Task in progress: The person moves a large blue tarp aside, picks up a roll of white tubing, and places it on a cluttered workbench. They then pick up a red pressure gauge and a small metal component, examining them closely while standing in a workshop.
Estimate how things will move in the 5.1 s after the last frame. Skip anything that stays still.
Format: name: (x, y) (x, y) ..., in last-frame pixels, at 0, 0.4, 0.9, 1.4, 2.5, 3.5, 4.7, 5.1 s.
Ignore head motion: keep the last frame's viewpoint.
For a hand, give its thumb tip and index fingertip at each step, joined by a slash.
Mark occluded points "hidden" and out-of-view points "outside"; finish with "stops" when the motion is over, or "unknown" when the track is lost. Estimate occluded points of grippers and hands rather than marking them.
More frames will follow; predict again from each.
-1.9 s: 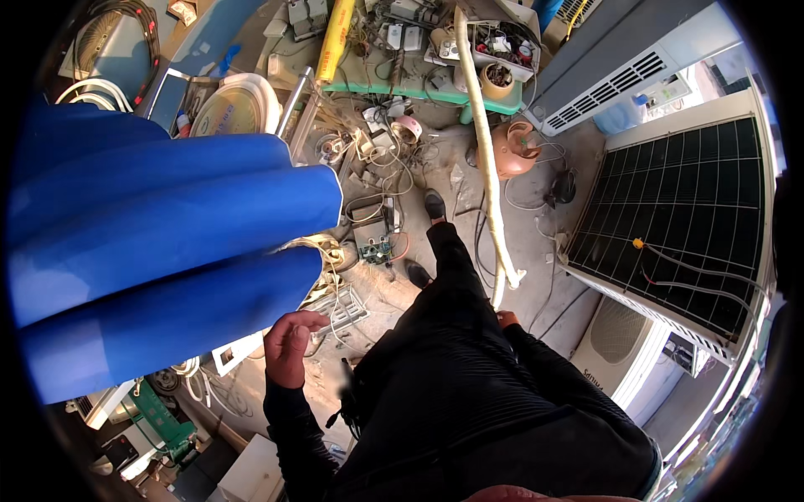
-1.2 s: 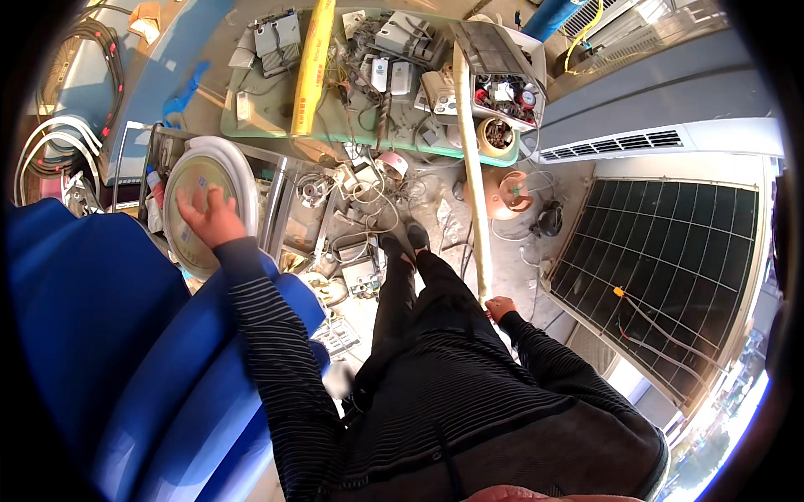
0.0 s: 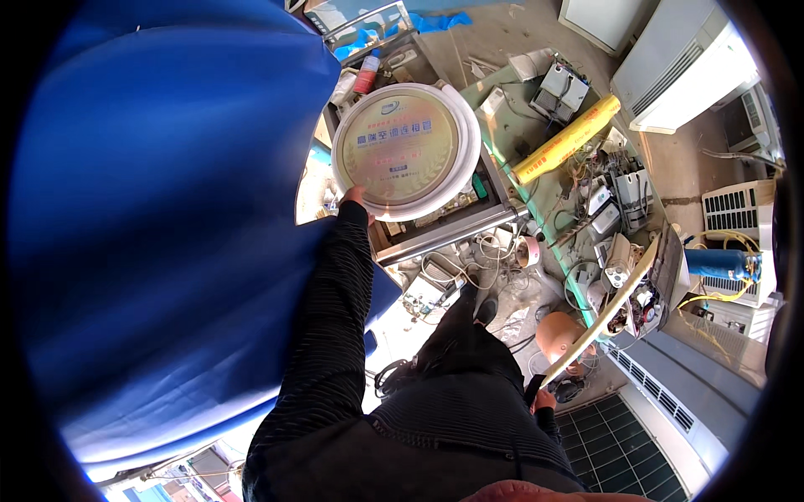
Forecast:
wrapped coil of white tubing: (404, 151) (401, 150) (400, 105) (489, 94) (557, 88) (515, 71) stops
left hand: (362, 183)/(358, 192) (356, 185)/(365, 194) (322, 123)/(334, 129) (390, 73)/(403, 78) (275, 82)/(282, 83) (346, 97)/(343, 88) (342, 85)/(338, 74) (369, 101)/(356, 89)
right hand: (537, 390)/(535, 393) (527, 382)/(524, 388) (545, 340)/(542, 341) (645, 192)/(601, 176) (580, 92)/(601, 85) (519, 59)/(539, 46) stops

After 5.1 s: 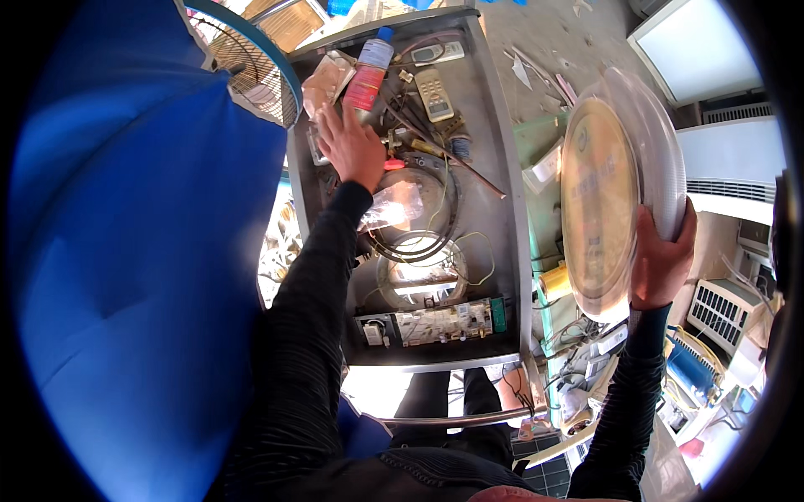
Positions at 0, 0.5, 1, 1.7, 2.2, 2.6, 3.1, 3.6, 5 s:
wrapped coil of white tubing: (622, 192) (624, 196) (628, 203) (635, 206) (633, 207) (634, 208) (632, 209) (632, 210) (640, 205)
large blue tarp: (138, 251) (138, 251) (138, 251) (124, 416) (142, 426) (146, 426) (159, 444) (163, 431) (121, 327)
left hand: (366, 127)/(349, 101) (509, 388)/(521, 375) (511, 382)/(524, 366) (189, 362)/(135, 338) (194, 362)/(140, 340) (201, 360)/(143, 336) (207, 366)/(147, 340) (215, 368)/(152, 341) (398, 184)/(381, 159)
right hand: (648, 208)/(682, 194) (655, 202)/(682, 190) (657, 197)/(683, 185) (665, 188)/(686, 180) (666, 187)/(687, 179) (667, 187)/(687, 181) (666, 183)/(687, 181) (667, 186)/(687, 181) (666, 195)/(686, 186)

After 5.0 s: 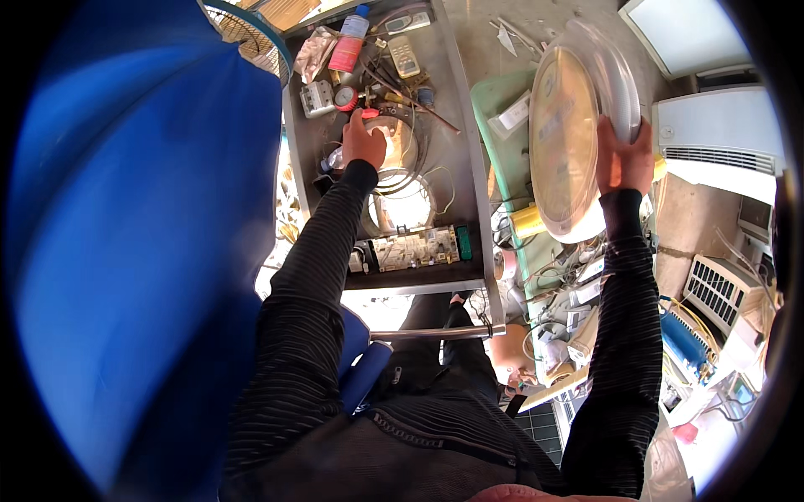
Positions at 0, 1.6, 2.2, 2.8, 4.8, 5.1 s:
wrapped coil of white tubing: (582, 132) (577, 129) (578, 127) (577, 127) (494, 137) (494, 137)
red pressure gauge: (347, 98) (357, 162) (360, 225) (367, 215) (230, 164) (237, 164)
large blue tarp: (138, 238) (138, 238) (138, 238) (138, 238) (120, 262) (114, 269)
left hand: (373, 128)/(359, 109) (363, 184)/(368, 181) (389, 236)/(394, 229) (385, 235)/(391, 230) (218, 161)/(233, 164) (212, 165)/(230, 165)
right hand: (604, 119)/(633, 116) (602, 115)/(631, 113) (602, 109)/(630, 112) (596, 110)/(628, 111) (444, 308)/(445, 292) (445, 307)/(445, 291)

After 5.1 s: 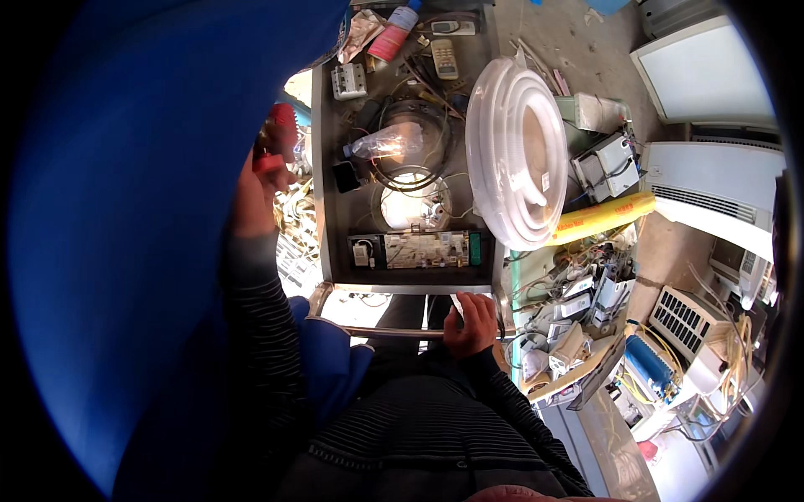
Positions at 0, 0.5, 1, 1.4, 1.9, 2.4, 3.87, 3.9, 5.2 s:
red pressure gauge: (283, 129) (353, 211) (400, 263) (399, 264) (396, 254) (394, 252) (404, 266) (404, 264) (381, 262)
large blue tarp: (132, 232) (100, 282) (103, 419) stops
left hand: (252, 124)/(272, 130) (278, 148)/(297, 153) (423, 284)/(409, 289) (423, 284)/(407, 288) (425, 283)/(407, 283) (425, 284)/(406, 282) (431, 292)/(412, 293) (431, 292)/(412, 293) (417, 281)/(400, 284)
right hand: (458, 310)/(462, 294) (457, 309)/(460, 294) (458, 305)/(467, 289) (473, 295)/(481, 286) (470, 294)/(475, 289) (469, 293)/(473, 294) (467, 294)/(470, 298) (467, 294)/(470, 298) (443, 299)/(452, 303)

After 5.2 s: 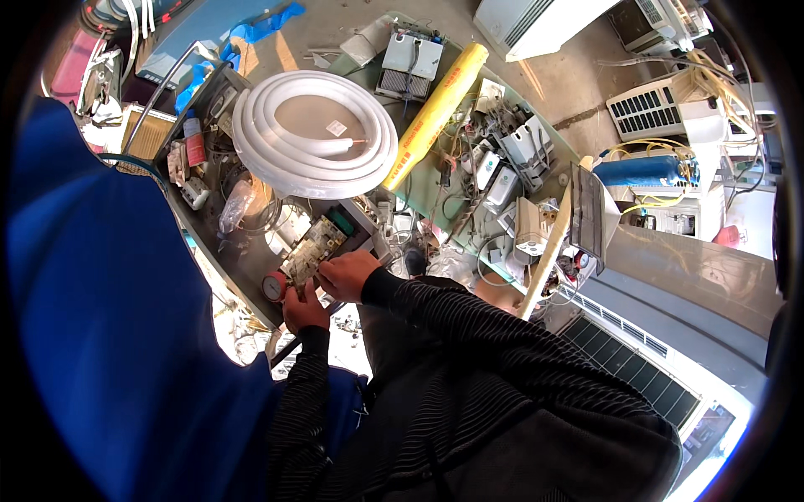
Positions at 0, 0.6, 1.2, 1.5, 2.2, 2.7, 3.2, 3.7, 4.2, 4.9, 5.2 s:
red pressure gauge: (275, 286) (281, 286) (280, 280) (277, 277) (281, 279) (281, 280) (282, 277) (279, 278) (257, 299) (250, 300) (251, 304)
small metal component: (318, 279) (475, 308) hidden hidden hidden hidden hidden hidden hidden hidden hidden
left hand: (311, 280)/(307, 293) (314, 282)/(309, 293) (303, 277)/(302, 288) (294, 274)/(295, 281) (308, 277)/(302, 284) (311, 279)/(306, 290) (309, 280)/(302, 284) (304, 281)/(301, 287) (284, 293)/(284, 302) (279, 299)/(278, 304) (279, 301)/(278, 307)
right hand: (324, 277)/(337, 275) (476, 311)/(472, 320) (467, 435)/(459, 444) (463, 426)/(455, 434) (490, 357)/(488, 363) (529, 414)/(526, 412) (520, 433)/(511, 427) (513, 440)/(503, 433) (519, 436)/(509, 427) stops

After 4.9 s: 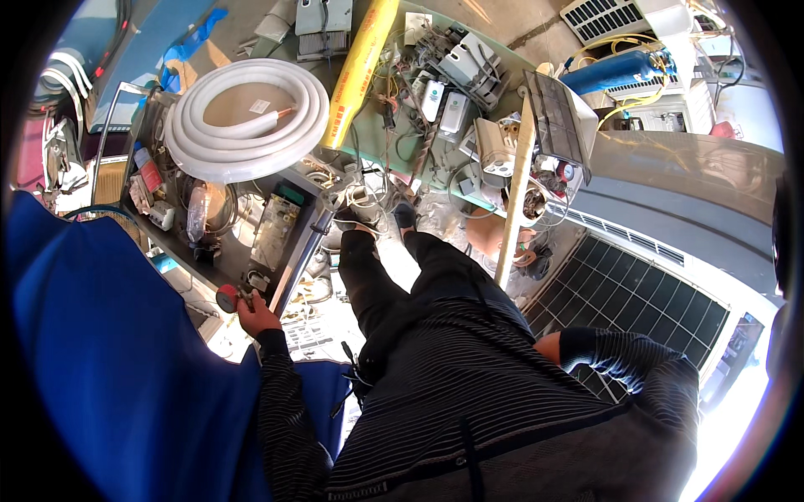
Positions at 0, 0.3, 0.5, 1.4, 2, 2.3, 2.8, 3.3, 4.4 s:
dark gray filter panel: (555, 120) (555, 120) (555, 120) (555, 120) (555, 120) (561, 124) (650, 102) (661, 132) (618, 119)
left hand: (254, 289)/(255, 294) (254, 291)/(256, 297) (254, 291)/(258, 299) (252, 290)/(253, 295) (248, 290)/(251, 298) (241, 293)/(246, 302) (244, 297)/(248, 307) (237, 292)/(231, 293) (248, 289)/(237, 290)
right hand: (540, 376)/(524, 373) (536, 373)/(522, 370) (536, 374)/(520, 372) (519, 384)/(506, 378) (524, 272)/(521, 275) (561, 155)/(548, 163) (659, 140)/(656, 141) (665, 172)/(662, 174) (638, 154)/(630, 156)

